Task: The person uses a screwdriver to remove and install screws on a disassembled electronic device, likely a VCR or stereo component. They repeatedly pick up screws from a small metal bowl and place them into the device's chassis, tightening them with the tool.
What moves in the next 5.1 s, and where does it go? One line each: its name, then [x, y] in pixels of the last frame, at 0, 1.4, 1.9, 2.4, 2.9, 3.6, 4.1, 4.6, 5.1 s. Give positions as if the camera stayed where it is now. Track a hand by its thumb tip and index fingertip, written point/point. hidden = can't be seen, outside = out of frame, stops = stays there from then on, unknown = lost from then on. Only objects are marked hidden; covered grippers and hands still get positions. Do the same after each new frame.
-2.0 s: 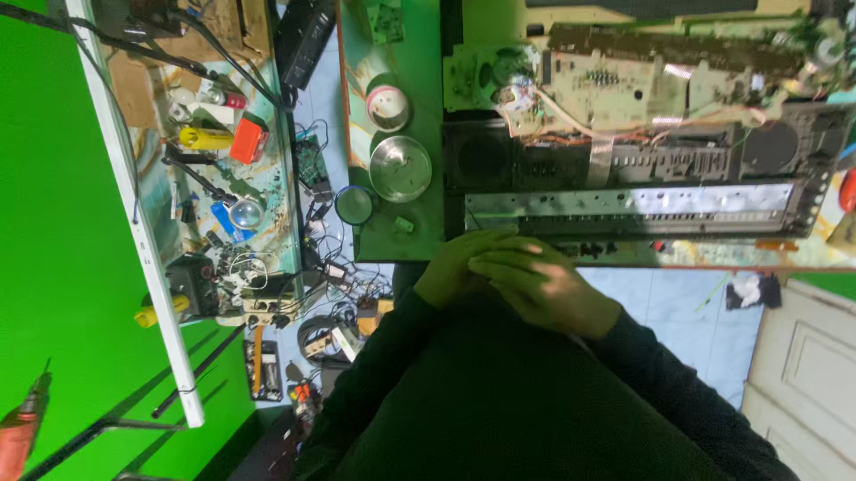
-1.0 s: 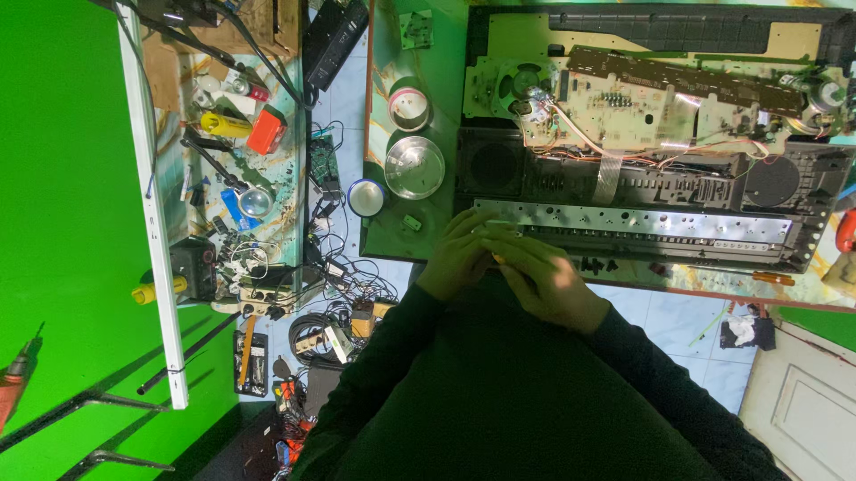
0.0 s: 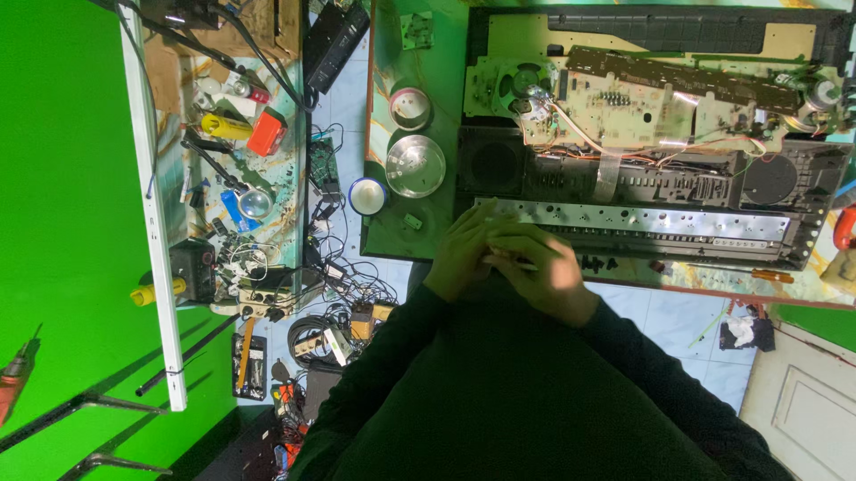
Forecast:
left hand: [497, 252]/[510, 226] [490, 231]/[496, 218] [485, 239]/[495, 223] [490, 242]/[494, 222] [491, 241]/[495, 231] [495, 244]/[498, 229] [487, 244]/[492, 225] [489, 247]/[502, 230] [493, 235]/[503, 217]
right hand: [498, 262]/[497, 242] [498, 249]/[502, 229] [493, 255]/[494, 229] [497, 253]/[491, 237] [504, 270]/[494, 246] [496, 254]/[489, 238] [485, 260]/[484, 247] [508, 270]/[490, 239] [508, 243]/[501, 227]

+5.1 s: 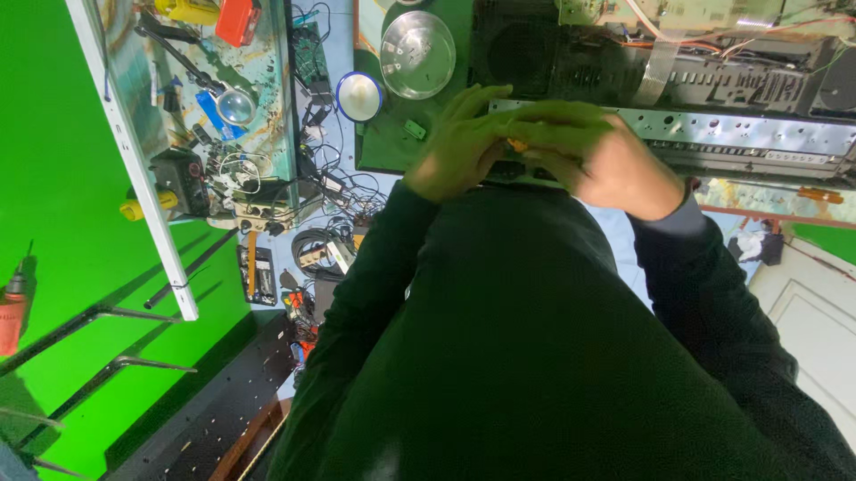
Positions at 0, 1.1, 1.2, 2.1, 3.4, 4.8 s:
orange and black screwdriver: [516, 143] [514, 129] [513, 134] [502, 168] [509, 160] [342, 169]
left hand: [507, 141]/[522, 118] [502, 134]/[514, 109] [502, 140]/[512, 116] [502, 157]/[517, 126] [507, 144]/[508, 124] [350, 189]/[359, 187]
right hand: [527, 153]/[520, 133] [504, 142]/[513, 108] [509, 151]/[514, 117] [503, 172]/[502, 153] [517, 165]/[513, 149] [486, 187]/[490, 193]

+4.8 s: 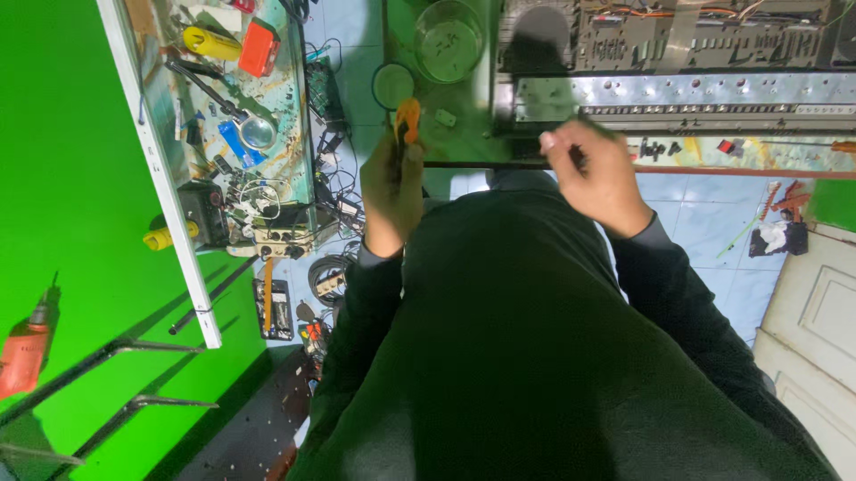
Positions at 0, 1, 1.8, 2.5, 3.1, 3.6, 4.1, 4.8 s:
orange and black screwdriver: [407, 127] [299, 153] outside outside outside outside outside outside
left hand: [416, 145]/[421, 147] [310, 163]/[311, 167] [315, 8]/[314, 19] outside outside outside outside outside
right hand: [547, 140]/[549, 147] [379, 158]/[392, 166] [369, 60]/[379, 63] [399, 28]/[409, 27] [439, 50]/[439, 55] [438, 44]/[436, 48] [442, 16]/[450, 21] outside

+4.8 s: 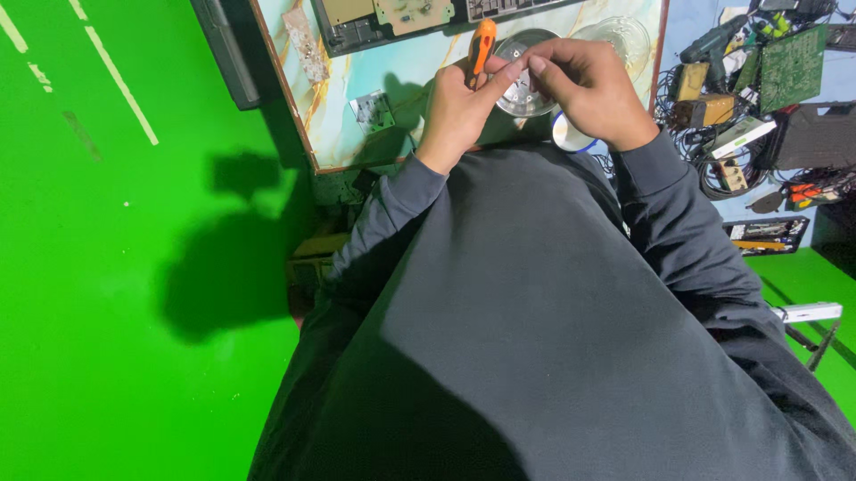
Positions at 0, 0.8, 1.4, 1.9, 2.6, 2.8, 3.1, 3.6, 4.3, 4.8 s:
orange and black screwdriver: [480, 52] [448, 94] [525, 112] [852, 216] outside outside outside outside outside outside
small metal screw: hidden hidden [622, 100] outside outside outside outside outside hidden hidden
left hand: [514, 69]/[510, 74] [468, 103]/[461, 109] [539, 132]/[537, 145] outside/[843, 236] outside outside outside outside unknown
right hand: [534, 65]/[526, 67] [530, 79]/[533, 77] [624, 113]/[630, 107] outside outside outside outside outside outside outside

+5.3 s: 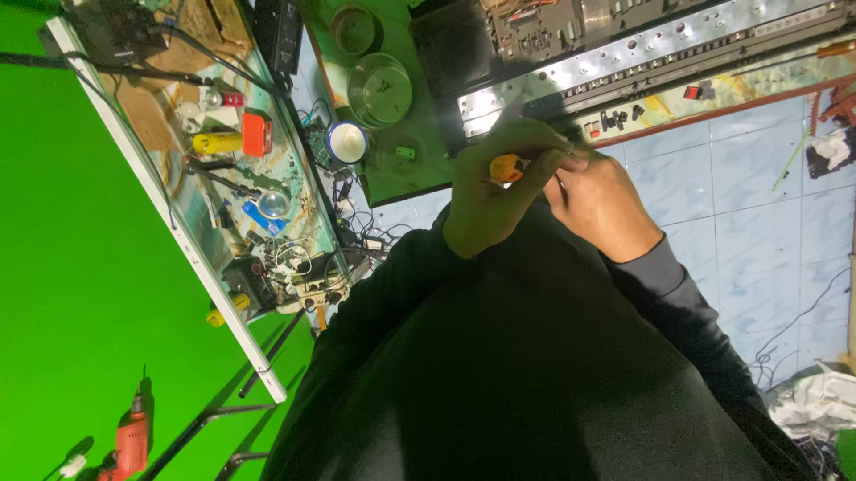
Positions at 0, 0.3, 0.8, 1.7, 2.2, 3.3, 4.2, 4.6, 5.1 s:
orange and black screwdriver: [507, 168] [519, 140] [570, 8] [513, 16] [540, 10] [576, 27] [585, 42] [572, 43] [584, 33]
left hand: [553, 158]/[562, 146] [490, 124]/[492, 107] [534, 106]/[540, 96] [583, 63]/[598, 58] [598, 65]/[597, 56] [616, 105]/[617, 89] [622, 118]/[618, 97] [610, 121]/[610, 107] [614, 113]/[617, 104]
right hand: [546, 176]/[548, 169] [560, 146]/[564, 138] [612, 82]/[600, 92] [616, 84]/[603, 57] [630, 99]/[627, 65] [664, 95]/[648, 82] [647, 106]/[640, 87] [640, 116]/[637, 95] [653, 99]/[649, 86]

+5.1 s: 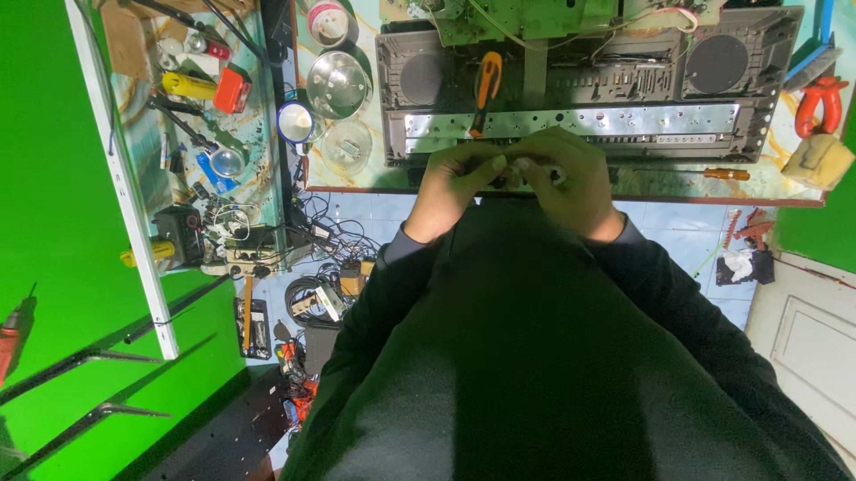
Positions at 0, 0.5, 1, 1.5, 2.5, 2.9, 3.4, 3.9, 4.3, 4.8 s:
orange and black screwdriver: [487, 90] [487, 76] [501, 89] [460, 85] [379, 119] [392, 116] [427, 88] [429, 74] [432, 75] [439, 81]
left hand: [498, 164]/[505, 157] [507, 150]/[514, 138] [509, 162]/[519, 154] [475, 153]/[483, 142] [391, 190]/[397, 184] [399, 183]/[399, 180] [439, 149]/[436, 143] [445, 133]/[440, 128] [445, 128]/[441, 125] [448, 135]/[444, 133]
right hand: [521, 160]/[519, 148] [521, 161]/[512, 146] [518, 170]/[510, 158] [505, 166]/[510, 163] [419, 205]/[418, 196] [474, 191]/[472, 177] [506, 144]/[502, 140] [492, 131]/[493, 127] [495, 129]/[494, 125] [494, 130]/[504, 127]

